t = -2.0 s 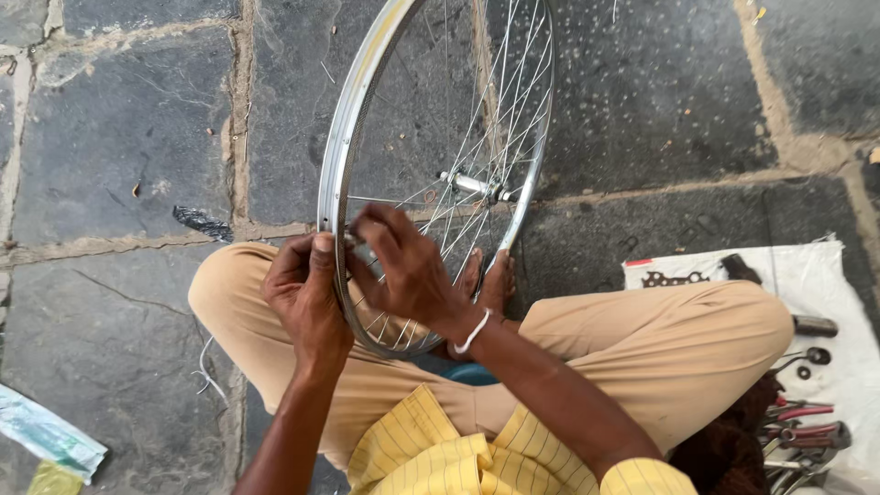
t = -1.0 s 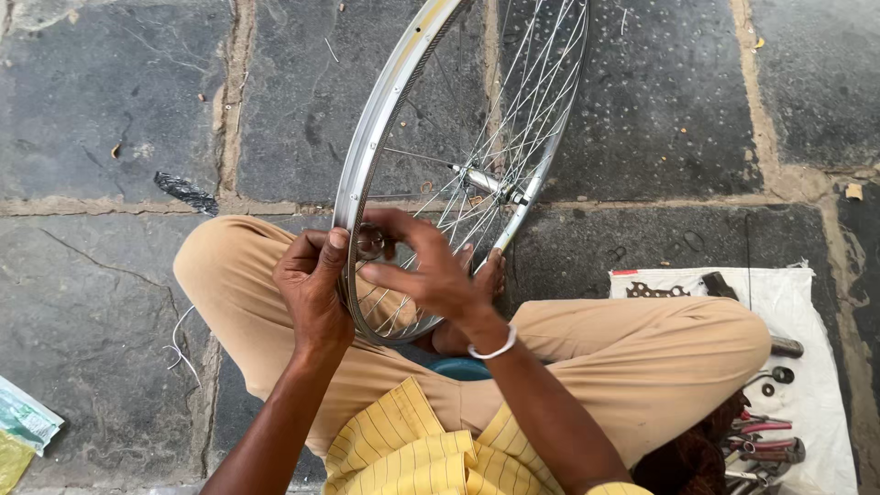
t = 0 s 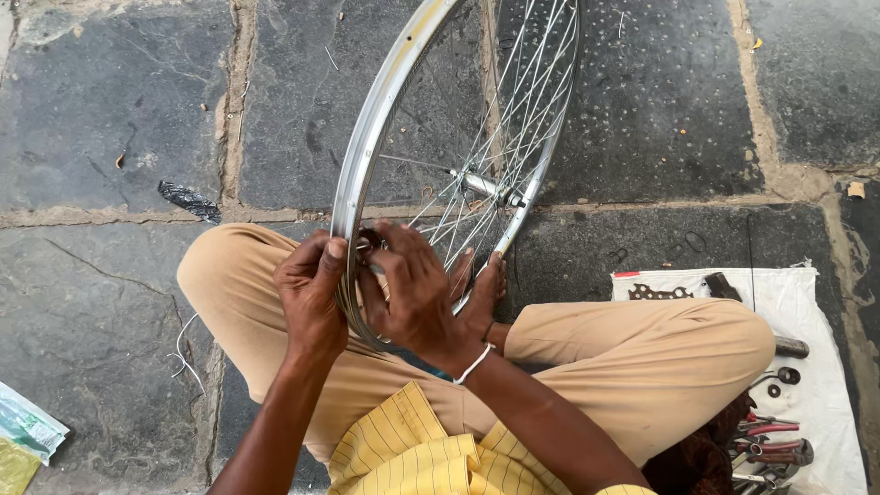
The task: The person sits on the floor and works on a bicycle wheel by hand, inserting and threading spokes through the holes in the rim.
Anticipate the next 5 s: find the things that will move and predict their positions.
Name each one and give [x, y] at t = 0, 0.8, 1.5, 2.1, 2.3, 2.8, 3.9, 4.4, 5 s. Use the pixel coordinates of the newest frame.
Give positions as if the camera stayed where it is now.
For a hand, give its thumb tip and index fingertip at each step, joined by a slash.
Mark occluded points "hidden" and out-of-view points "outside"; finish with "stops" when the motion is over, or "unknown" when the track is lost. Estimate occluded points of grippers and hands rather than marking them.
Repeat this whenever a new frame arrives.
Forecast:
small round metal spoke wrench: [367, 243] [370, 250] [360, 246] [349, 250] [351, 250] [351, 249] [408, 214] [365, 249] [372, 244]
left hand: [337, 244]/[351, 241] [343, 245]/[353, 249] [321, 247]/[329, 253] [308, 245]/[317, 247] [315, 247]/[323, 246] [317, 250]/[328, 253] [331, 223]/[352, 243] [330, 246]/[340, 244] [331, 251]/[344, 239]
right hand: [360, 266]/[372, 255] [367, 253]/[378, 241] [376, 259]/[362, 235] [372, 275]/[358, 238] [346, 270]/[346, 201] [351, 270]/[356, 232] [402, 235]/[416, 211] [368, 261]/[371, 218] [363, 251]/[374, 221]

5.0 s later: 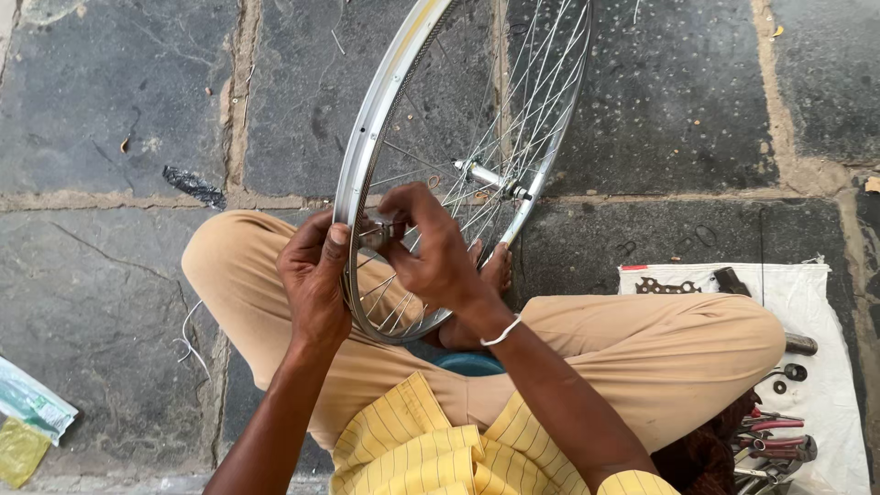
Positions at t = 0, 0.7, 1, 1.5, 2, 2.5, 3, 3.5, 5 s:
small round metal spoke wrench: [377, 231] [370, 236] [370, 225] [395, 215] [369, 215] [365, 220] [365, 223] [373, 213] [367, 233]
left hand: [336, 238]/[349, 226] [337, 236]/[353, 227] [339, 237]/[356, 224] [326, 179]/[345, 220] [336, 213]/[345, 212] [334, 211]/[343, 205] [335, 218]/[340, 214] [339, 215]/[349, 196] [334, 231]/[345, 218]
right hand: [367, 239]/[379, 208] [370, 254]/[383, 222] [361, 258]/[375, 240] [381, 233]/[403, 208] [372, 234]/[377, 218] [363, 221]/[371, 192] [361, 229]/[374, 201] [363, 221]/[379, 192] [376, 254]/[379, 236]

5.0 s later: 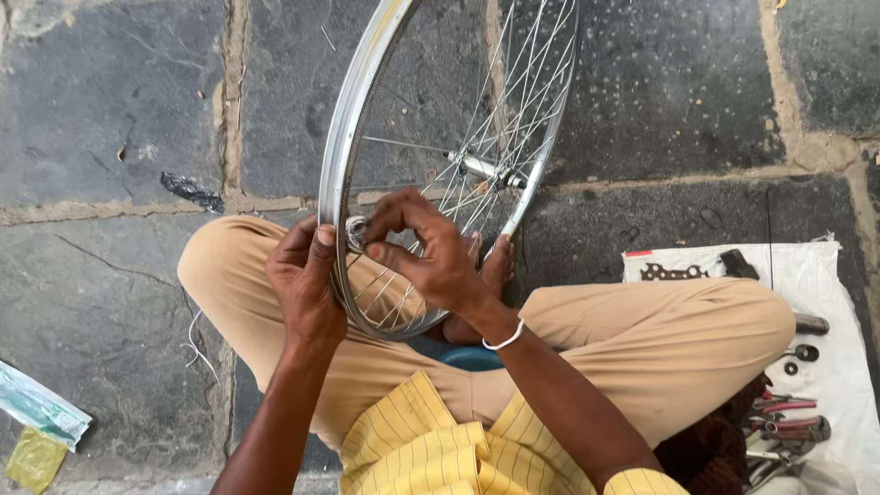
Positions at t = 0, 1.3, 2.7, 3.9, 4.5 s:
left hand: [325, 231]/[336, 217] [327, 231]/[349, 220] [325, 225]/[349, 232] [308, 229]/[318, 233] [313, 221]/[321, 222]
right hand: [368, 253]/[369, 235] [360, 236]/[371, 213] [363, 234]/[366, 211] [356, 262]/[338, 212] [341, 235]/[355, 213]

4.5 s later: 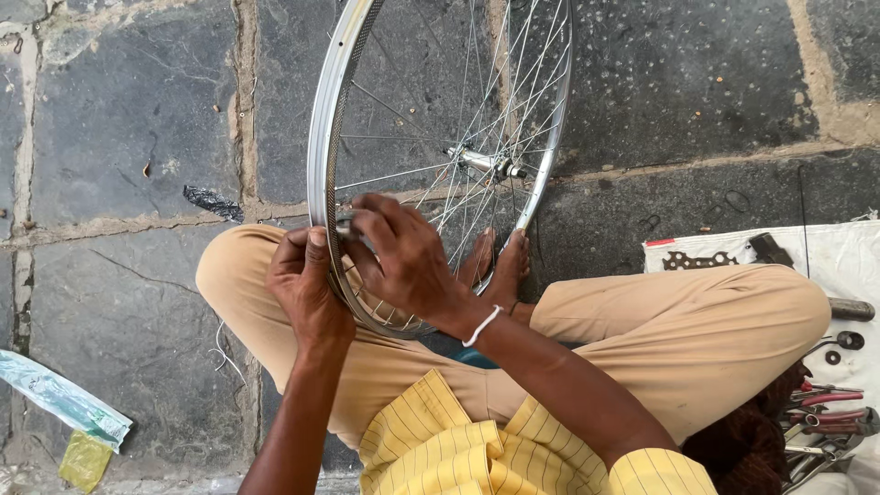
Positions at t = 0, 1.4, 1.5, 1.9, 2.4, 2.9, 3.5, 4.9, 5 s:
small round metal spoke wrench: [345, 237] [352, 234] [356, 227] [363, 230] [364, 236] [367, 233] [364, 226] [372, 221] [379, 209]
left hand: [315, 228]/[324, 228] [319, 236]/[340, 236] [297, 219]/[337, 235] [318, 227]/[337, 237] [327, 231]/[341, 241] [335, 241]/[356, 226] [329, 238]/[352, 233] [305, 208]/[342, 224] [307, 187]/[332, 221]
right hand: [343, 241]/[354, 218] [357, 261]/[361, 231] [352, 257]/[362, 234] [383, 254]/[370, 222] [364, 270]/[355, 220] [357, 250]/[372, 224] [356, 252]/[370, 236] [367, 245]/[378, 223] [373, 230]/[393, 205]

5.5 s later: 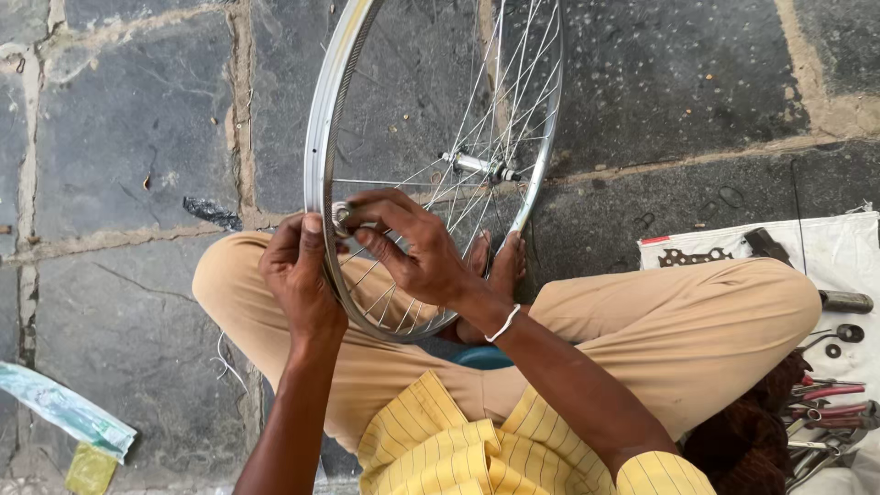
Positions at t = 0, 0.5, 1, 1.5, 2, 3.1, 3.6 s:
small round metal spoke wrench: [342, 217] [348, 218] [342, 215] [347, 215] [352, 220] [350, 232] [356, 229]
left hand: [311, 218]/[327, 218] [316, 222]/[318, 218] [315, 226]/[332, 208] [318, 225]/[337, 215] [320, 223]/[341, 224] [320, 230]/[341, 228] [328, 237]/[345, 229]
right hand: [357, 241]/[350, 218] [346, 233]/[356, 206] [341, 234]/[353, 214] [352, 251]/[368, 245] [362, 239]/[365, 211] [375, 242]/[359, 220] [359, 248]/[357, 206]

